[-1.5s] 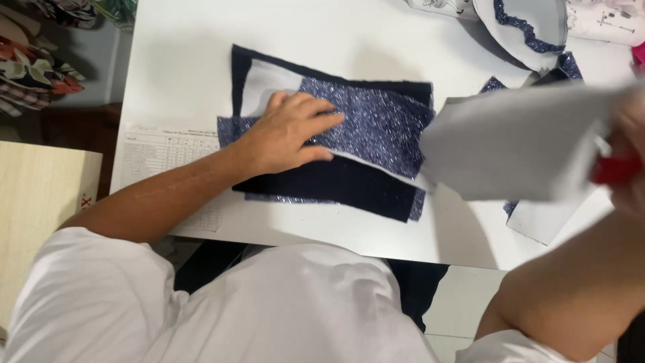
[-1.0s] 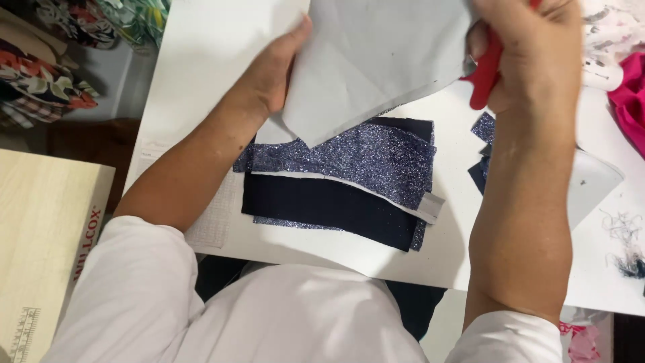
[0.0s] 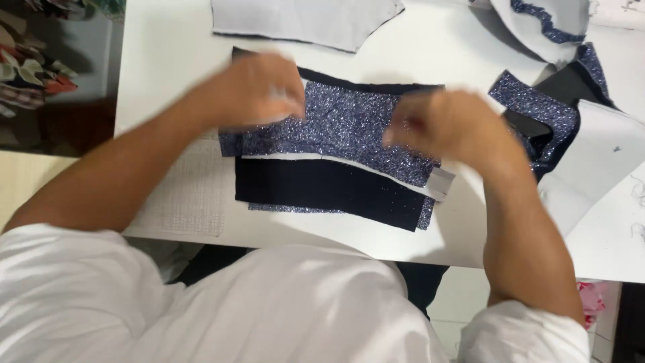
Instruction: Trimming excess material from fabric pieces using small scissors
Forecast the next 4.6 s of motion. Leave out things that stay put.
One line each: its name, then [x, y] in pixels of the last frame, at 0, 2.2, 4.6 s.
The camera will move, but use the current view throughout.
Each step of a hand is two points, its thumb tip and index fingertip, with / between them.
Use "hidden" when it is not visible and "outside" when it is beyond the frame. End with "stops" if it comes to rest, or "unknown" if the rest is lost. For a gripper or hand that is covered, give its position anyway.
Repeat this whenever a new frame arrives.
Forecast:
small red-handled scissors: [413, 125] [450, 123] [427, 65]
shaped blue glitter fabric panel: [338, 126] [346, 105] [319, 33]
left hand: [300, 110]/[300, 98] [254, 40]/[260, 57] [230, 46]/[242, 44]
right hand: [391, 134]/[395, 125] [412, 137]/[418, 111] [413, 72]/[415, 73]

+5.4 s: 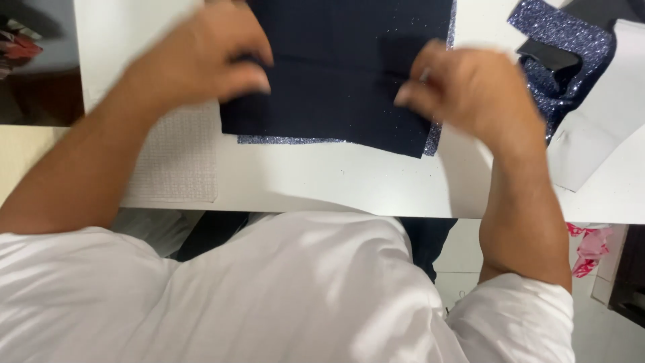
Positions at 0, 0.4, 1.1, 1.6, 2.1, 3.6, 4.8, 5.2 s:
small red-handled scissors: [425, 75] hidden hidden hidden hidden hidden [545, 153] [496, 129]
shaped blue glitter fabric panel: outside [230, 50] stops
dark navy rectangular fabric panel: [338, 76] [331, 61] outside outside outside [348, 26] stops
layered grey, black and glitter fabric piece: [579, 81] [579, 81] [579, 81] [579, 81] outside hidden outside outside
left hand: [277, 123]/[279, 91] [279, 110]/[280, 110] unknown
right hand: [403, 95]/[422, 77] [407, 131]/[405, 127] unknown

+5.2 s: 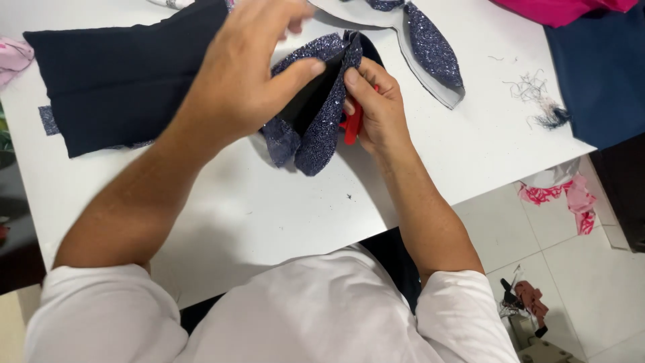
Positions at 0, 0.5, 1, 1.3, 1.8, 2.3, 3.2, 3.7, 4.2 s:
small red-handled scissors: [353, 119] [368, 111] [381, 91] [350, 137] hidden hidden [322, 137] [321, 142] [302, 136]
layered grey, black and glitter fabric piece: [317, 101] [303, 110] [309, 96] [309, 96] [315, 132] [315, 158] [284, 169] [282, 170] [283, 175]
left hand: [322, 61]/[312, 38] [286, 65]/[303, 71] [299, 43]/[311, 51] [305, 13]/[322, 22] [303, 66]/[313, 64] [281, 128]/[290, 115] [278, 125]/[276, 122] [278, 130]/[276, 124] [278, 126]/[280, 127]
right hand: [348, 74]/[340, 84] [336, 103]/[358, 124] [354, 91]/[373, 49] [328, 124]/[321, 120] [348, 77]/[357, 87] [329, 114]/[330, 114] [313, 127]/[314, 129] [313, 145]/[311, 138] [294, 139]/[292, 142]

